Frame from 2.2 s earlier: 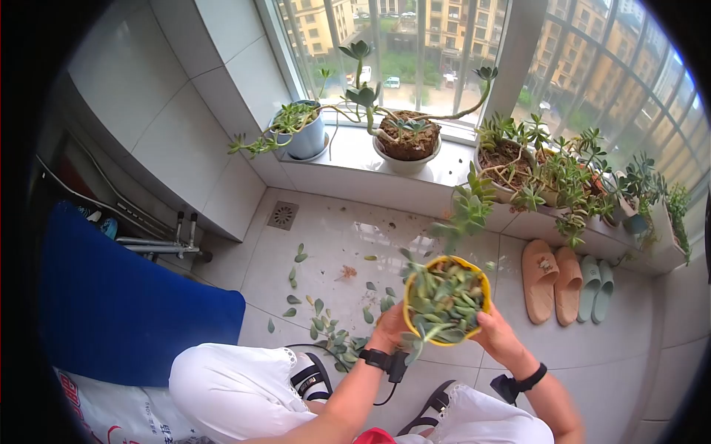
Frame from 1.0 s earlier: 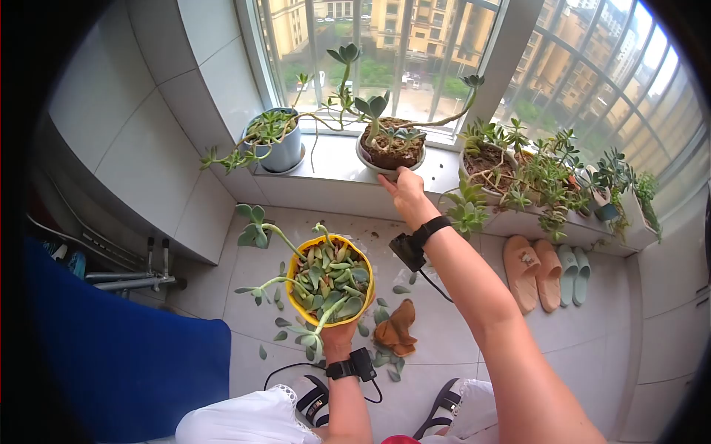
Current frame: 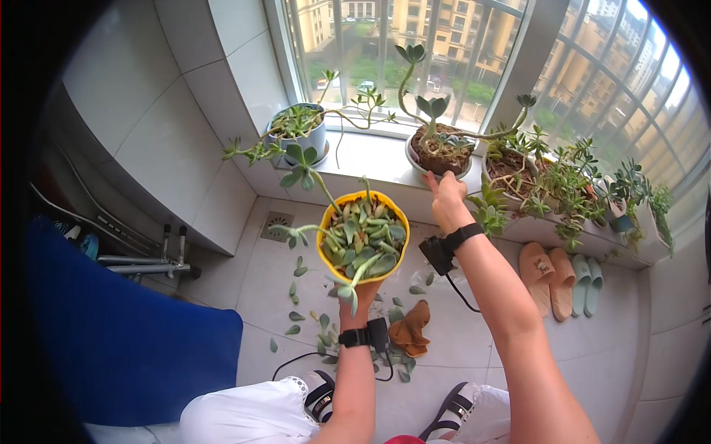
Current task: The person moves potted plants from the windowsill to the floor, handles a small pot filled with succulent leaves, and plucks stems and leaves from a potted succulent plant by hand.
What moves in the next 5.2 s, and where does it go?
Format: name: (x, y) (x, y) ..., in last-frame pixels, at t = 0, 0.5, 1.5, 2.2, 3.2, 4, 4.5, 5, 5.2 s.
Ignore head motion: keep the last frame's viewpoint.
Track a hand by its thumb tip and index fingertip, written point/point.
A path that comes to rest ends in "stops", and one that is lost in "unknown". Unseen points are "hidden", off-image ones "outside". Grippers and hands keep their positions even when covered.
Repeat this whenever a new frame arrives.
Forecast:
yellow pot of succulent leaves: (363, 238) (369, 174) (373, 160) (375, 154) (371, 185) (406, 290) (403, 275) (415, 276) (443, 280)
left hand: (341, 256)/(360, 237) (340, 201)/(360, 183) (346, 183)/(365, 170) (323, 189)/(322, 201) (341, 195)/(360, 194) (379, 291)/(390, 297) (374, 278)/(387, 282) (384, 281)/(395, 286) (411, 301)/(420, 302)
right hand: (445, 170)/(448, 173) (413, 174)/(400, 170) (405, 165)/(404, 163) (356, 181)/(406, 157) (370, 219)/(395, 175) (414, 324)/(416, 277) (411, 306)/(416, 257) (424, 308)/(425, 264) (451, 304)/(447, 276)

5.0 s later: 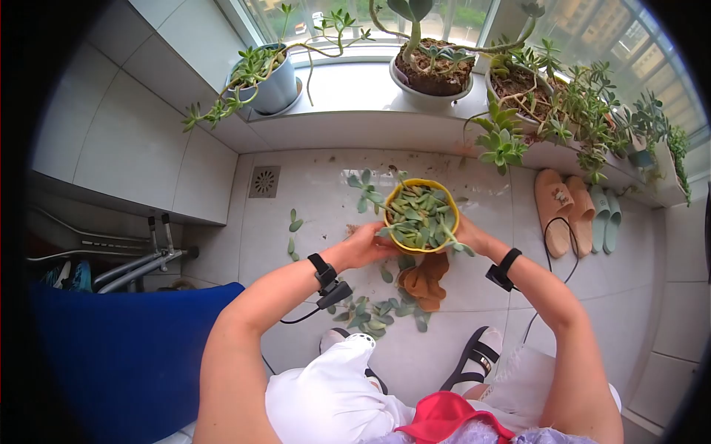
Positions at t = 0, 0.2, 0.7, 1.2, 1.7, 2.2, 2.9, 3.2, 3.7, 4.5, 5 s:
yellow pot of succulent leaves: (421, 218) (453, 219) (478, 223) stops
light blue succulent pot with saucer: (265, 80) (265, 80) (265, 80) (264, 79) (263, 87) (260, 98) (269, 114) (264, 119) (247, 157) (242, 149) (256, 126)
left hand: (387, 225)/(400, 229) (420, 244)/(430, 243) (316, 144)/(323, 149) (259, 111)/(260, 111) (263, 119)/(255, 115) (259, 132)/(266, 128) (269, 148)/(267, 120) (248, 129)/(270, 120) (230, 187)/(249, 161) (259, 196)/(254, 157) (245, 175)/(241, 150)
right hand: (434, 253)/(431, 200) (466, 247)/(458, 212) (476, 321)/(481, 318) (364, 335)/(363, 326) (294, 192)/(306, 164) (265, 137)/(303, 100) (291, 144)/(303, 110) (293, 141)/(308, 104) (298, 143)/(287, 117) (299, 131)/(288, 130) (308, 106)/(286, 114)

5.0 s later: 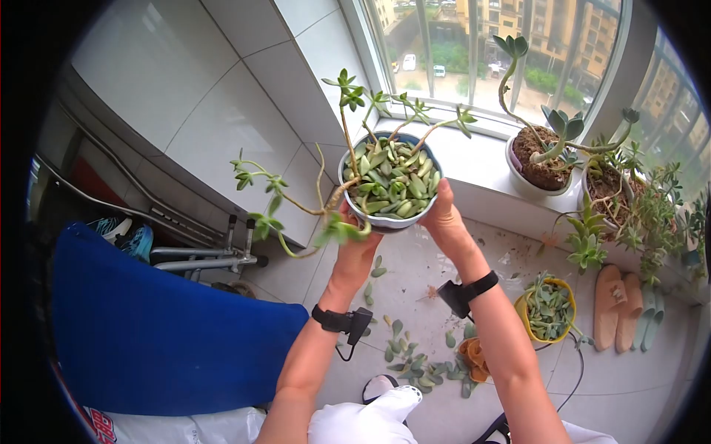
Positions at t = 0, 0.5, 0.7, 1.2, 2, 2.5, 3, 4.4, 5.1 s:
light blue succulent pot with saucer: (391, 180) (400, 206) (403, 212) (417, 230) (434, 241) (421, 239) (417, 191) (430, 223) (428, 226)
left hand: (368, 222)/(361, 193) (361, 232)/(378, 214) (375, 249)/(387, 221) (389, 260)/(399, 236) (390, 252)/(414, 246) (389, 272)/(400, 242) (406, 238)/(407, 204) (386, 244)/(413, 229) (381, 251)/(408, 233)
right hand: (446, 179)/(412, 172) (448, 171)/(411, 184) (446, 169)/(411, 186) (475, 210)/(442, 206) (499, 238)/(471, 220) (483, 223)/(459, 215) (458, 212)/(462, 193) (430, 277)/(476, 221) (430, 283)/(478, 225)

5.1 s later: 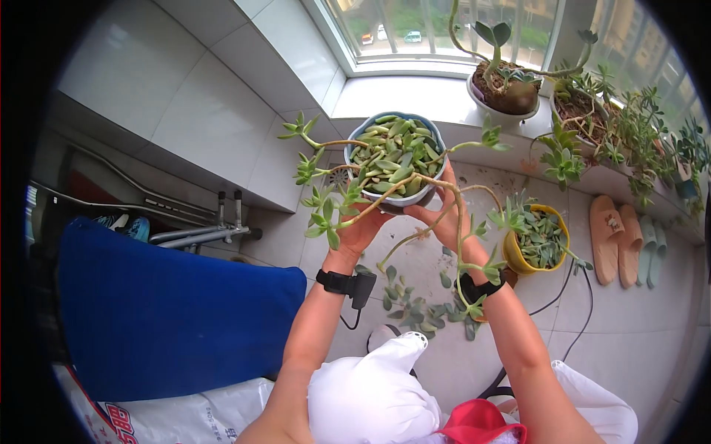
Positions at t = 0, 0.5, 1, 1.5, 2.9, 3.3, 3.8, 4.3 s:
light blue succulent pot with saucer: (396, 159) (393, 157) (389, 143) (361, 103) (361, 88) (358, 86) stops
left hand: (353, 188)/(380, 171) (354, 182)/(383, 169) (352, 176)/(376, 159) (339, 136)/(343, 119) (376, 116)/(348, 112) (373, 118)/(343, 108) (367, 116)/(338, 110) (368, 124)/(362, 126)
right hand: (405, 213)/(445, 152) (413, 213)/(441, 159) (401, 196)/(438, 140) (366, 146)/(404, 100) (383, 117)/(395, 84) (375, 120)/(396, 87) (375, 130)/(389, 98) (401, 233)/(412, 213)

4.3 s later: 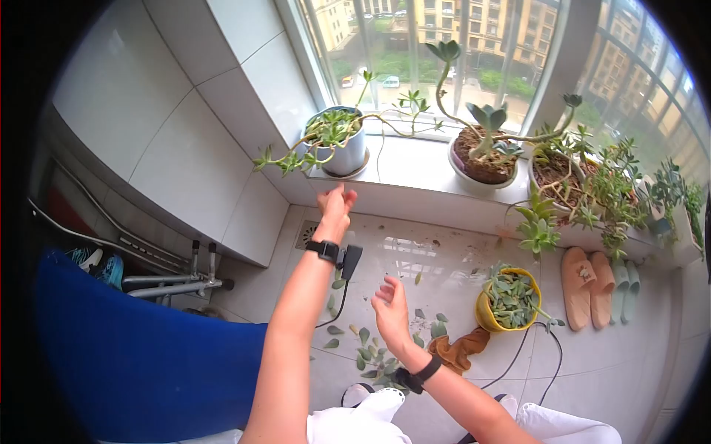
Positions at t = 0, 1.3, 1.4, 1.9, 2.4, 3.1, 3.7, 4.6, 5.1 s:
yellow pot of succulent leaves: (509, 300) (489, 286) (473, 278) (421, 191) (414, 175) (414, 169) (420, 168) (421, 230) (424, 289)
left hand: (345, 184)/(339, 186) (466, 269)/(473, 279) (441, 256)/(454, 265) (379, 179)/(400, 181) (362, 162)/(388, 165) (369, 163)/(388, 167) (382, 186)/(403, 178) (360, 224)/(406, 222) (375, 267)/(409, 275)
right hand: (375, 300)/(387, 280) (516, 296)/(502, 288) (503, 292)/(489, 283) (465, 187)/(447, 184) (456, 179)/(447, 173) (397, 199)/(447, 169) (399, 202)/(452, 169) (412, 270)/(439, 223) (431, 311)/(449, 288)

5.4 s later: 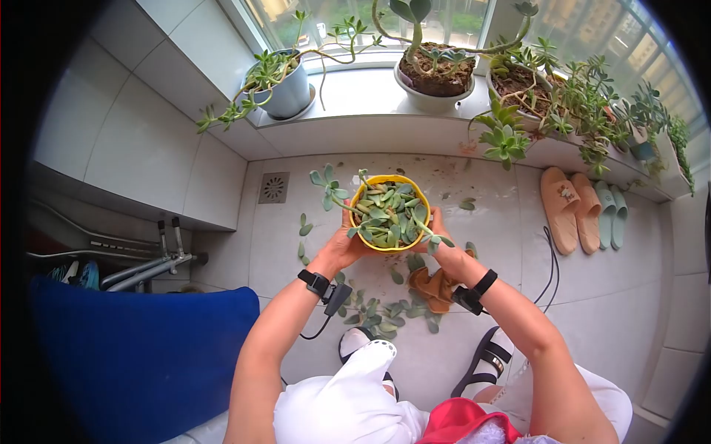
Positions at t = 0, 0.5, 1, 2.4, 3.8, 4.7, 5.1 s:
pale gray pot with sprawling succulent: (521, 93) (521, 93) (521, 93) (521, 93) (521, 93) (522, 94) (544, 135)
left hand: (342, 201)/(379, 205) (363, 205)/(393, 213) (363, 216)/(367, 215) (331, 127)/(341, 132) (379, 287)/(379, 290) (522, 262)/(512, 263) (534, 265)/(529, 269)
right hand: (407, 239)/(420, 212) (415, 239)/(422, 219) (444, 184)/(448, 160) (432, 100)/(457, 96) (564, 185)/(556, 187) (543, 106)/(536, 101) (575, 160)/(566, 148)

